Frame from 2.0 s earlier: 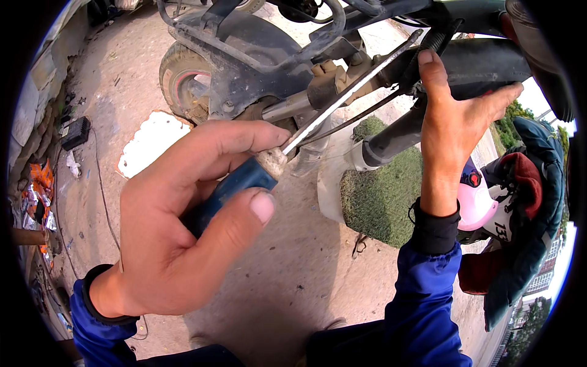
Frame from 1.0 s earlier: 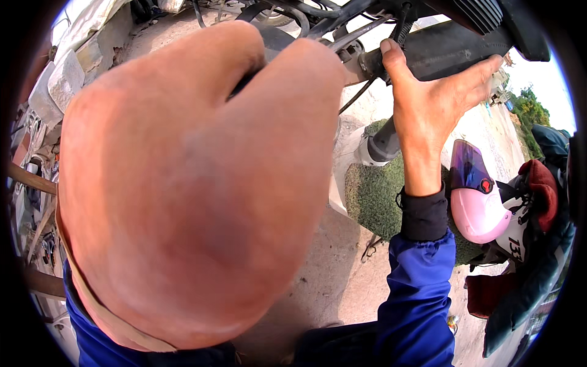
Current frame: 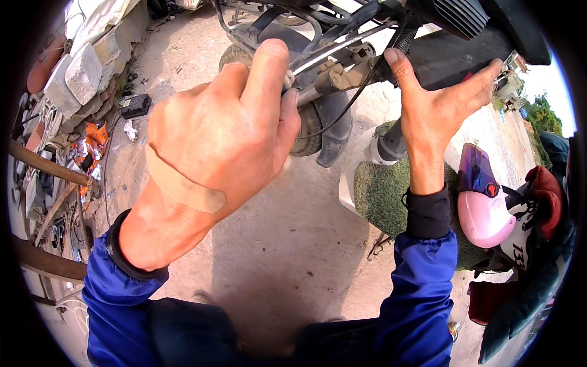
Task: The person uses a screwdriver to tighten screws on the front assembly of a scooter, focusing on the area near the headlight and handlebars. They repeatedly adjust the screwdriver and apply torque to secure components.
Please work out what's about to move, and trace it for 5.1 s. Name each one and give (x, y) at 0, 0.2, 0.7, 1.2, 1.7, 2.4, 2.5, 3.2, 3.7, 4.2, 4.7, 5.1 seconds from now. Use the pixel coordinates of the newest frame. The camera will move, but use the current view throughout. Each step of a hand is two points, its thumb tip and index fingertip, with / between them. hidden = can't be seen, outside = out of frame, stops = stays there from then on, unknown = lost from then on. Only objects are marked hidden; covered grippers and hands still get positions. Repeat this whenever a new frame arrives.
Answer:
blue-handled screwdriver: (295, 72) (289, 75) (289, 74) (278, 73) (268, 71) (393, 139) (398, 144) (435, 138) (424, 132) (424, 123) (383, 130) (407, 136)
left hand: (271, 100)/(273, 68) (262, 106)/(268, 77) (274, 104)/(285, 65) (277, 82)/(275, 67) (274, 84)/(267, 68) (334, 130)/(333, 129) (333, 90)/(333, 89) (347, 11)/(360, 14) (357, 17)/(367, 17) (352, 14)/(365, 16) (364, 14)/(371, 24) (365, 15)/(370, 21)
right hand: (389, 59)/(498, 67) (405, 59)/(495, 62) (434, 47)/(475, 54) (433, 51)/(473, 55) (439, 57)/(476, 56) (395, 142)/(369, 137) (402, 147)/(374, 143) (438, 138)/(418, 154) (426, 137)/(420, 151) (428, 127)/(421, 137) (402, 112)/(380, 93) (422, 111)/(393, 83)

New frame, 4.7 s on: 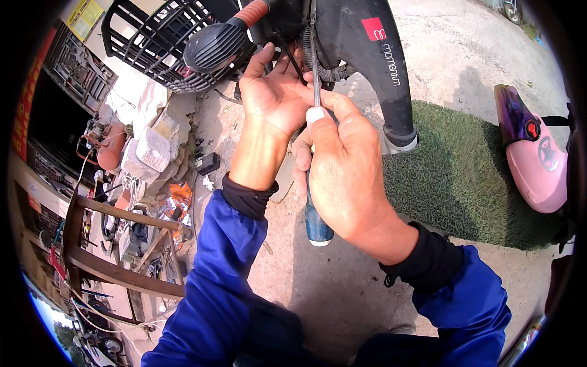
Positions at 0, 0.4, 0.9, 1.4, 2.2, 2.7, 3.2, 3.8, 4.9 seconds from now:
blue-handled screwdriver: (317, 128) (337, 123) (341, 124) (321, 126) (338, 124) (249, 164) (235, 137) (234, 120) (221, 124)
left hand: (270, 47)/(291, 44) (276, 45)/(292, 41) (281, 40)/(294, 35) (279, 43)/(295, 37) (289, 162)/(299, 131) (249, 217)/(234, 167) (234, 188)/(219, 151) (223, 172)/(211, 140) (222, 154)/(203, 136)
right hand: (318, 106)/(306, 100) (325, 96)/(307, 86) (326, 97)/(308, 87) (309, 97)/(301, 88) (318, 90)/(311, 86) (261, 130)/(252, 129) (251, 102)/(239, 103) (255, 88)/(248, 96) (343, 14)/outside

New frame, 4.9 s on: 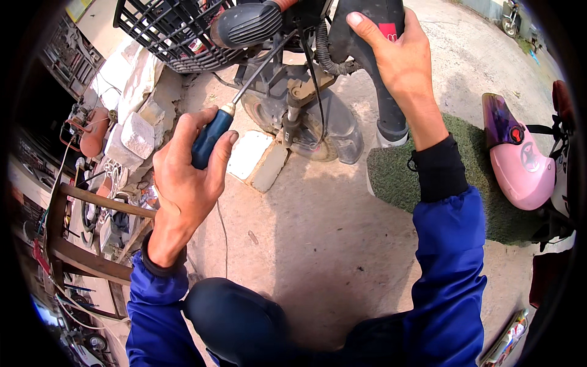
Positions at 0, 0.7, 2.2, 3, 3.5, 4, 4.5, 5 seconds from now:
blue-handled screwdriver: (231, 106) (233, 105) (240, 167) (254, 183) (240, 123) (227, 108) (212, 83) (243, 99)
left hand: (230, 136)/(212, 116) (227, 128)/(219, 124) (240, 194)/(226, 168) (248, 207)/(240, 181) (245, 156)/(226, 127) (220, 146)/(221, 104) (214, 144)/(207, 104) (235, 149)/(238, 106)
right hand: (359, 17)/outside (356, 20)/(382, 11) (336, 48)/outside (327, 49)/outside (328, 50)/outside (326, 52)/outside (314, 52)/outside (322, 55)/outside

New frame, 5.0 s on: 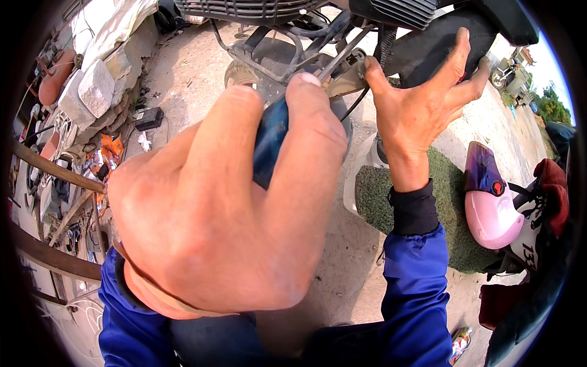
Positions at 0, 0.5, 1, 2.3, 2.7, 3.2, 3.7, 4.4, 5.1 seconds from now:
blue-handled screwdriver: (316, 81) (281, 44) (325, 91) (291, 105) (287, 99) (293, 96) (284, 91) (291, 96) (287, 97)
left hand: (267, 146)/(311, 89) (244, 96)/(275, 41) (283, 149)/(307, 103) (273, 121)/(271, 116) (268, 150)/(246, 112) (247, 133)/(262, 157) (228, 128)/(239, 146) (262, 159)/(223, 141) (258, 161)/(230, 147)
right hand: (374, 61)/(463, 29) (374, 62)/(460, 28) (372, 62)/(462, 28) (346, 92)/(390, 52) (312, 66)/(285, 72) (318, 57)/(295, 74) (331, 50)/(305, 48) (341, 40)/(305, 56) (340, 37)/(313, 54)

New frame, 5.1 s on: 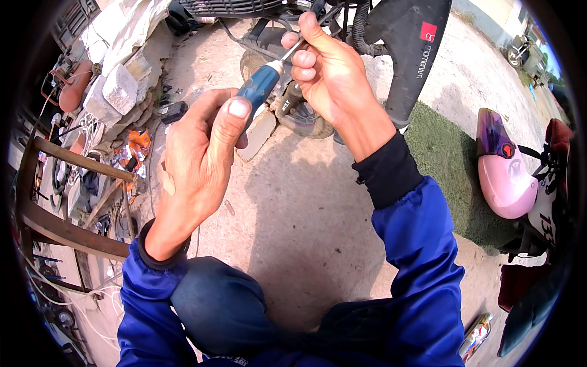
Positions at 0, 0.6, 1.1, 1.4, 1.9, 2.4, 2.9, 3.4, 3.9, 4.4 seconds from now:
blue-handled screwdriver: (278, 64) (271, 61) (268, 57) (284, 110) (404, 63) (388, 40) (428, 68) (429, 24) (496, 76) (435, 24)
left hand: (257, 109)/(238, 107) (250, 115)/(221, 86) (208, 60)/(240, 93) (248, 39)/(282, 39) (325, 26)/(349, 20) (322, 20)/(341, 8) (358, 47)/(362, 24) (346, 39)/(350, 20) (348, 18)/(356, 9) (345, 16)/(354, 9)
right hand: (313, 15)/(297, 32) (311, 17)/(296, 27) (318, 11)/(308, 17) (303, 54)/(305, 68) (495, 74)/(460, 69) (472, 65)/(447, 46) (497, 77)/(466, 65) (504, 67)/(470, 36) (534, 88)/(518, 85) (495, 58)/(477, 43)

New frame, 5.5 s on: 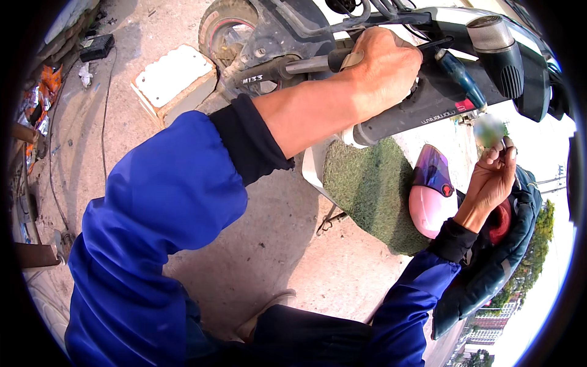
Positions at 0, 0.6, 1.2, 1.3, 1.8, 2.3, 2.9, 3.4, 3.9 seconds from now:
blue-handled screwdriver: (483, 110) (481, 101) (493, 140) (479, 149) (362, 117) (387, 116) (403, 146) (347, 113) (350, 81)
left hand: (408, 64)/(407, 61) (411, 50)/(419, 42) (401, 22)/(403, 26) (397, 14)/(402, 20) (396, 12)/(402, 23) (394, 17)/(404, 26) (402, 64)/(411, 57) (352, 60)/(348, 64) (300, 129)/(332, 57)
right hand: (514, 154)/(506, 138) (521, 160)/(514, 139) (523, 200)/(517, 174) (526, 190)/(509, 172) (433, 56)/(410, 68) (438, 52)/(429, 73) (444, 70)/(434, 90) (422, 45)/(401, 50) (424, 39)/(403, 36)

